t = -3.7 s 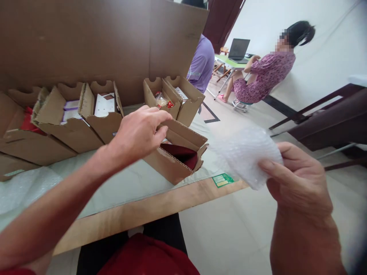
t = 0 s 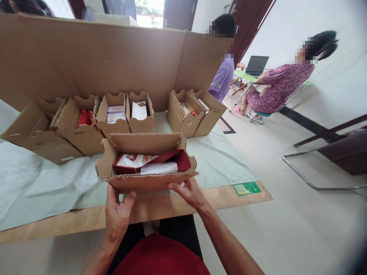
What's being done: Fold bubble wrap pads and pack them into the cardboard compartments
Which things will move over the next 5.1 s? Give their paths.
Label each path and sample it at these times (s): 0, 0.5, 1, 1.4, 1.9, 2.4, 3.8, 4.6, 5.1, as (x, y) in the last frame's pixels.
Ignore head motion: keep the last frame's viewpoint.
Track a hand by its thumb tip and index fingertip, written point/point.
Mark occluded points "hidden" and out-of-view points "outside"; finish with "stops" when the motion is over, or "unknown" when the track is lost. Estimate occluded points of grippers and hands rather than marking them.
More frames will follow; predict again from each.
cardboard box with dark red pouch: (148, 164) (184, 150) (178, 139) (171, 125) (167, 117) (161, 107) stops
cardboard box with white carton: (140, 115) (140, 115) (140, 115) (140, 115) (140, 115) (140, 116) (182, 140) stops
folded bubble wrap pad: (159, 168) (182, 154) (174, 143) (166, 125) (159, 113) hidden hidden hidden hidden
bubble wrap sheet: (69, 176) (69, 176) (69, 176) (69, 176) (69, 176) (69, 176) (69, 176) (73, 174) (116, 188)
left hand: (136, 189)/(127, 177) (165, 151)/(161, 138) (165, 151)/(163, 141) (162, 148)/(160, 140) (158, 147)/(157, 143) (157, 151)/(151, 145) (159, 169)/(152, 152) (62, 196)/(62, 189) (76, 191)/(76, 189)
right hand: (170, 184)/(171, 172) (182, 186)/(199, 169) (173, 176)/(183, 157) (164, 156)/(172, 139) (161, 142)/(167, 129) (148, 124)/(146, 121) (196, 157)/(198, 150) (100, 183)/(89, 181) (150, 182)/(144, 187)

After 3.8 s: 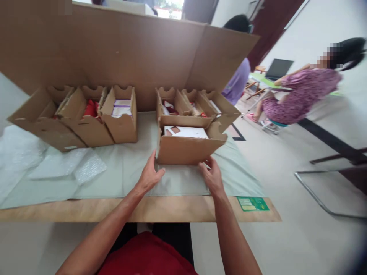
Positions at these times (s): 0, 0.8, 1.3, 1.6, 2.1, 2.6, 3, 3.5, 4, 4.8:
bubble wrap sheet: (72, 166) (74, 163) (113, 183) (140, 176) (152, 178) (157, 179) (158, 179) (154, 189) (151, 200) (151, 188)
left hand: (161, 170)/(155, 151) (62, 183)/(64, 177) (76, 181)/(76, 178) (101, 176)/(96, 172) (96, 182)/(89, 177) (137, 177)/(141, 172) (157, 182)/(162, 170) (124, 206)/(120, 207) (117, 196)/(118, 191) (114, 174)/(114, 164)
right hand: (201, 162)/(204, 155) (100, 175)/(90, 172) (149, 183)/(143, 188) (191, 182)/(184, 184) (191, 172)/(187, 166) (188, 174)/(186, 174) (189, 180)/(189, 185) (199, 211)/(191, 211) (195, 191)/(195, 189) (192, 173)/(191, 175)

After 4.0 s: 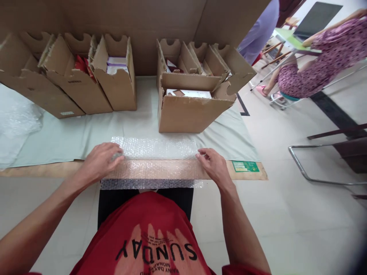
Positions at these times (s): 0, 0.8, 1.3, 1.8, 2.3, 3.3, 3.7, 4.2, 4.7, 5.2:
bubble wrap sheet: (155, 162) (155, 152) (156, 151) (157, 155) (154, 158) (154, 158) (155, 154) (162, 150) (162, 151) (159, 151)
left hand: (123, 158)/(123, 155) (117, 140)/(117, 131) (148, 152)/(150, 141) (148, 157)/(150, 143) (148, 158)/(149, 143) (127, 177)/(135, 164) (123, 173)/(131, 171) (117, 159)/(116, 159) (120, 150)/(117, 152) (119, 150)/(113, 143)
right hand: (197, 154)/(196, 153) (194, 140)/(193, 142) (171, 147)/(171, 139) (174, 150)/(177, 140) (170, 149)/(173, 141) (190, 176)/(188, 163) (194, 175)/(188, 173) (205, 156)/(203, 160) (203, 155)/(205, 156) (201, 153)/(205, 151)

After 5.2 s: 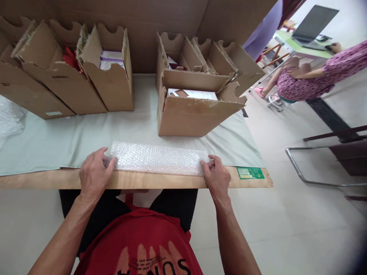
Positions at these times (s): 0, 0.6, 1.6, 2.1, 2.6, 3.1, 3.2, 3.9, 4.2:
bubble wrap sheet: (159, 159) (158, 158) (163, 161) (150, 162) (142, 162) (140, 143) (140, 143) (139, 145) (142, 148)
left hand: (113, 156)/(106, 148) (167, 182)/(167, 163) (114, 158)/(112, 161) (135, 115)/(136, 107) (123, 189)/(142, 174) (132, 155)/(130, 144) (132, 154)/(130, 143) (130, 169)/(139, 161) (132, 160)/(134, 153)
right hand: (204, 159)/(207, 156) (176, 165)/(173, 158) (201, 162)/(204, 164) (165, 200)/(161, 186) (157, 195)/(149, 187) (148, 152)/(154, 135) (148, 154)/(151, 137) (145, 163)/(141, 162) (149, 162)/(147, 150)

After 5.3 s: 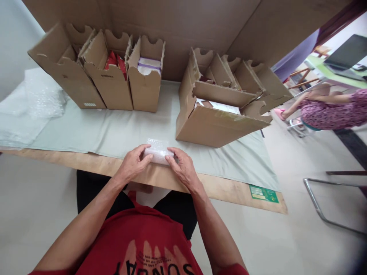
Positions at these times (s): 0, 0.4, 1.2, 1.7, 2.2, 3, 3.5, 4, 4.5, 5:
cardboard box with white carton: (219, 116) (219, 116) (219, 116) (219, 116) (219, 116) (219, 116) (219, 116) (219, 116) (219, 116) (226, 121)
bubble wrap sheet: (158, 152) (155, 149) (167, 168) (292, 108) (271, 102) (260, 106) (253, 111) (247, 112) (246, 113) (248, 115)
left hand: (151, 155)/(151, 146) (149, 148)/(148, 139) (162, 171)/(164, 171) (167, 165)/(168, 156) (161, 163)/(166, 162) (161, 162)/(166, 162) (161, 162)/(166, 162) (161, 162)/(166, 162) (161, 162)/(166, 162) (189, 130)/(181, 109)
right hand: (166, 156)/(164, 149) (160, 149)/(159, 138) (173, 174)/(175, 154) (296, 113)/(290, 114) (286, 105)/(288, 105) (263, 105)/(266, 105) (261, 115)/(266, 118) (249, 116)/(249, 119) (251, 112)/(247, 115) (243, 133)/(243, 123)

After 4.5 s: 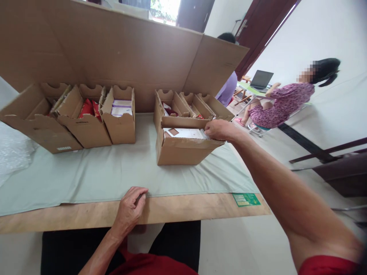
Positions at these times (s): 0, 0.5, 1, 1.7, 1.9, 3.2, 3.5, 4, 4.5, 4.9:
cardboard box with white carton: (188, 142) (191, 143) (154, 160) (175, 165) (172, 165) (152, 127) (149, 118) (149, 112) stops
bubble wrap sheet: (204, 134) (206, 134) (184, 154) (196, 166) (192, 170) hidden hidden hidden hidden hidden
bubble wrap sheet: (14, 149) (14, 149) (14, 149) (14, 149) (14, 149) (14, 149) (14, 149) (14, 149) outside (0, 143)
left hand: (144, 193)/(149, 192) (164, 155)/(154, 138) (130, 184)/(121, 169) (143, 183)/(140, 167) (139, 179)/(139, 165) (142, 153)/(137, 144) (143, 164)/(139, 153) (145, 164)/(143, 151) (2, 166)/outside outside
right hand: (208, 132)/(206, 134) (206, 150)/(205, 140) (180, 174)/(180, 162) (192, 179)/(193, 175) (186, 191)/(191, 181) (145, 173)/(143, 155) (145, 158)/(141, 144) (143, 155)/(140, 151) stops

